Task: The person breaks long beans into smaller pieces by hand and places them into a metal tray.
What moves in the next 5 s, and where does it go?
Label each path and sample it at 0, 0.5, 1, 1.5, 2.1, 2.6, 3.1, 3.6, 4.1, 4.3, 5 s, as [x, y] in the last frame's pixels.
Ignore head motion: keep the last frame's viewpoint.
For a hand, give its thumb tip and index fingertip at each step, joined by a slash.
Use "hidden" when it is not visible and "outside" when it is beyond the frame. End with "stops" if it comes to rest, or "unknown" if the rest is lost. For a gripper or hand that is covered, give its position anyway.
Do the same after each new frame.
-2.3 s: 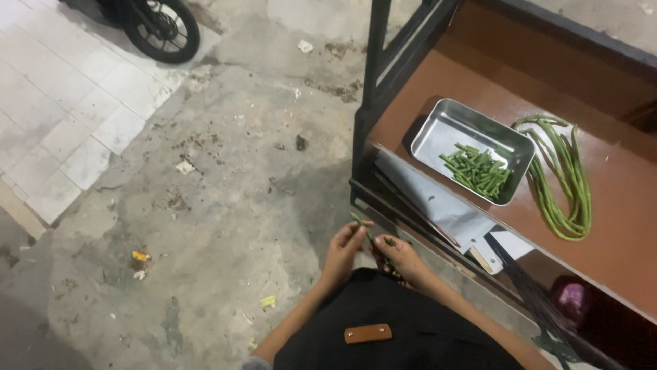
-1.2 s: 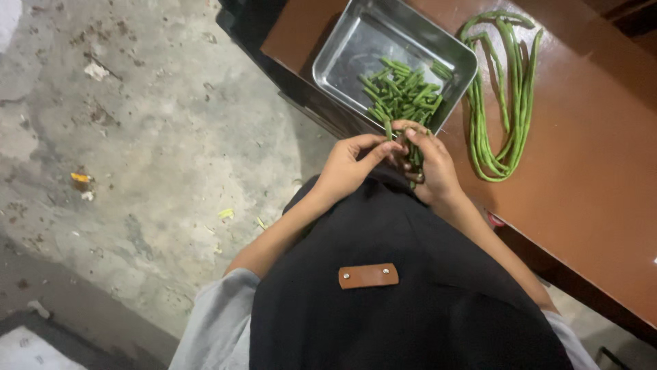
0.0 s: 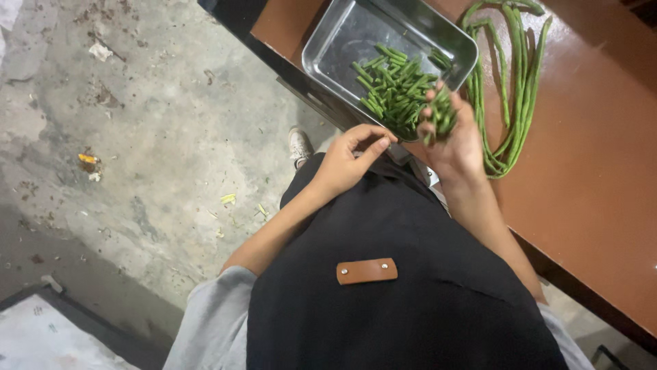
long green bean: hidden hidden hidden [520, 98] [474, 117] [382, 136] [262, 97] [323, 130] [284, 136] [259, 146] [226, 187]
left hand: [385, 141]/[391, 139] [394, 146]/[400, 145] [335, 143]/[333, 134] [367, 155]/[369, 132] [363, 89]/[376, 105] [407, 173]/[414, 164] [68, 97]/[67, 56] [328, 137]/[345, 118] [288, 144]/[305, 146] [272, 154]/[289, 160] [233, 199]/[248, 202]
right hand: [452, 97]/[441, 92] [465, 105]/[462, 77] [493, 111]/[494, 105] [524, 104]/[527, 104] [461, 142]/[458, 123] [408, 179]/[404, 132] [484, 127]/[474, 117] [351, 149]/[343, 144] [342, 159]/[337, 152] [330, 175]/[325, 172] [274, 218]/[277, 213]

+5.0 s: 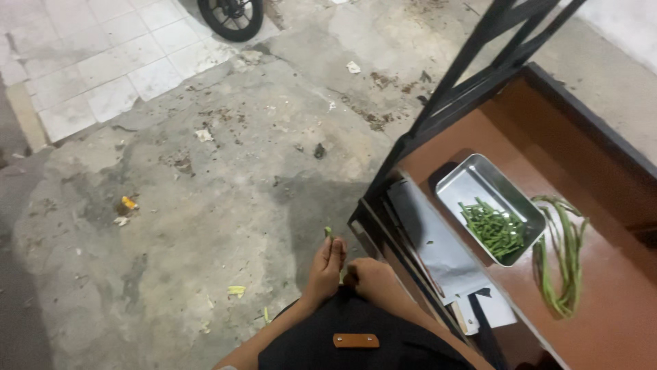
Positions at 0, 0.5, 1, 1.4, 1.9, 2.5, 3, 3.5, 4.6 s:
long green bean: [328, 232] [292, 233] [294, 227] [309, 231] [297, 229] [301, 233] [298, 227] [314, 235] [313, 220]
left hand: [337, 242]/[344, 252] [304, 239]/[322, 236] [296, 231]/[307, 240] [303, 231]/[310, 244] [302, 235]/[321, 234] [309, 243]/[321, 240] [297, 237]/[307, 246] [303, 236]/[322, 240] [311, 237]/[324, 230]
right hand: [350, 280]/[352, 277] [320, 254]/[310, 249] [311, 254]/[308, 257] [321, 259]/[323, 269] [329, 236]/[319, 234] [318, 246]/[307, 241] [326, 241]/[323, 251] [326, 241]/[320, 247] [330, 238]/[318, 237]

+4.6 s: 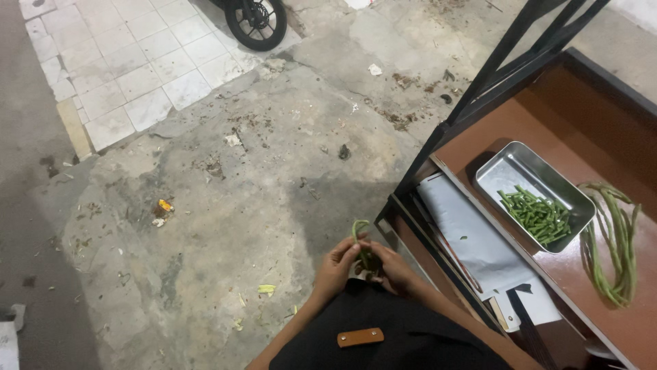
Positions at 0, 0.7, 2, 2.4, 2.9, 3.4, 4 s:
long green bean: [356, 227] [328, 220] [331, 225] [328, 221] [336, 226] [337, 235] [344, 239]
left hand: [356, 245]/[368, 238] [353, 245]/[358, 242] [351, 244]/[363, 240] [341, 239]/[350, 244] [338, 239]/[347, 245] [346, 244]/[354, 235] [342, 247]/[351, 246]
right hand: [372, 247]/[358, 246] [364, 254]/[355, 256] [364, 251]/[357, 261] [355, 263]/[346, 261] [366, 255]/[360, 265] [364, 255]/[358, 261] [362, 258]/[354, 262]

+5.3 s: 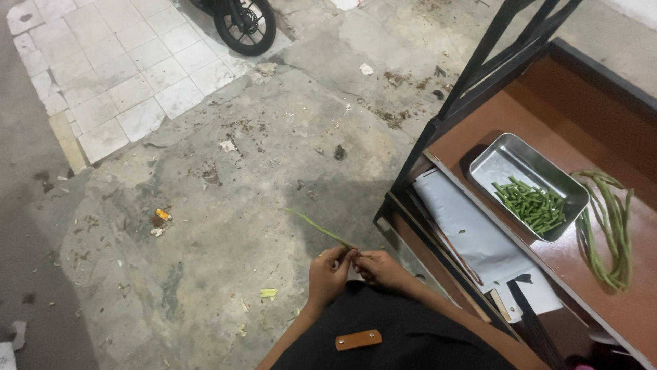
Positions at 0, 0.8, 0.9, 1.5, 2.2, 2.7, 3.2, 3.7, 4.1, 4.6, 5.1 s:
long green bean: [323, 231] [351, 246] [350, 242] [325, 213] [329, 217] [327, 216] [322, 216] [345, 197] [415, 188] [499, 177] [502, 169]
handful of green bean pieces: hidden hidden hidden [374, 274] [366, 262] [372, 266] [368, 262] [388, 253] [433, 251] [518, 250] [533, 244]
left hand: [351, 252]/[354, 248] [359, 255]/[362, 260] [360, 256]/[362, 261] [348, 251]/[356, 247] [345, 249]/[352, 244] [345, 252]/[355, 249] [353, 256]/[355, 239] [371, 232]/[378, 228] [426, 226]/[428, 232] [511, 222]/[519, 225] [534, 207]/[539, 204]
right hand: [357, 258]/[359, 270] [366, 246]/[356, 254] [364, 248]/[356, 254] [360, 252]/[356, 269] [350, 263]/[351, 274] [366, 252]/[356, 255] [359, 253]/[352, 259] [374, 249]/[367, 251] [421, 247]/[418, 253] [516, 231]/[505, 231] [520, 232]/[506, 227]

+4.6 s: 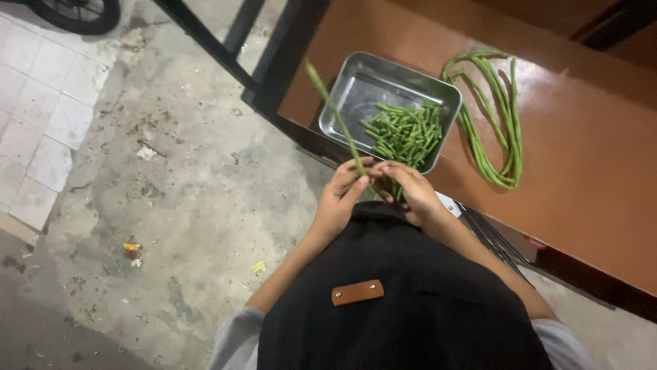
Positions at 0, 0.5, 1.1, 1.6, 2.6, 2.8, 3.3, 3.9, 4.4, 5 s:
long green bean: [341, 125] [340, 114] [381, 111] [368, 121] [393, 137] [375, 124] [377, 137] [373, 130] [378, 131] [380, 136]
handful of green bean pieces: [394, 188] [408, 171] [399, 191] [407, 166] [395, 188] [403, 188] [396, 174] [401, 172] [400, 182] [411, 171]
left hand: [364, 180]/[376, 175] [378, 154]/[386, 142] [383, 163]/[395, 159] [386, 167]/[396, 142] [380, 158]/[386, 155] [381, 154]/[389, 152] [382, 155]/[393, 143] [377, 148]/[385, 139] [373, 153]/[383, 159] [376, 150]/[387, 158]
right hand: [386, 169]/[377, 174] [390, 168]/[380, 165] [385, 197]/[377, 187] [391, 159]/[383, 158] [382, 180]/[378, 175] [393, 163]/[386, 168] [391, 155]/[380, 158] [385, 166]/[374, 160] [377, 180]/[373, 177] [410, 151]/[399, 160]

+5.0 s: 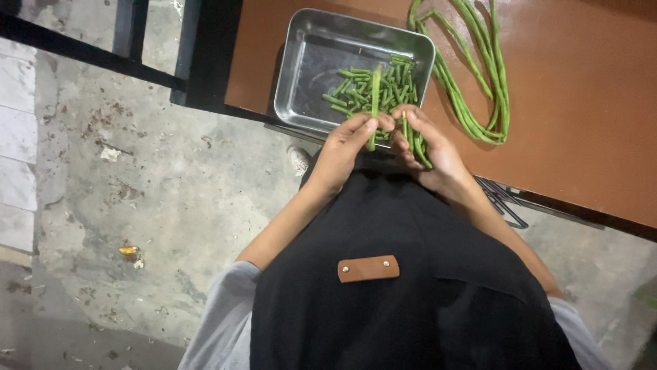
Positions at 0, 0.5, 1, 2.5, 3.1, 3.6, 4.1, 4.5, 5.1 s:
handful of green bean pieces: [415, 140] [408, 140] [402, 157] [424, 113] hidden hidden hidden hidden hidden
long green bean: hidden hidden hidden hidden hidden hidden hidden [516, 57] [482, 59]
left hand: [373, 125]/[387, 131] [383, 129]/[390, 107] [375, 127]/[385, 125] [359, 128]/[365, 132] [363, 149]/[364, 144] [319, 170]/[314, 169] [331, 178]/[327, 178] [337, 167]/[330, 164] [434, 149]/[443, 120]
right hand: [411, 117]/[400, 128] [392, 127]/[381, 127] [392, 153]/[382, 144] [430, 90]/[411, 93] [442, 80]/[434, 51] [384, 94]/[375, 85] [422, 72]/[415, 60] [532, 63]/[539, 54] [506, 80]/[513, 73]

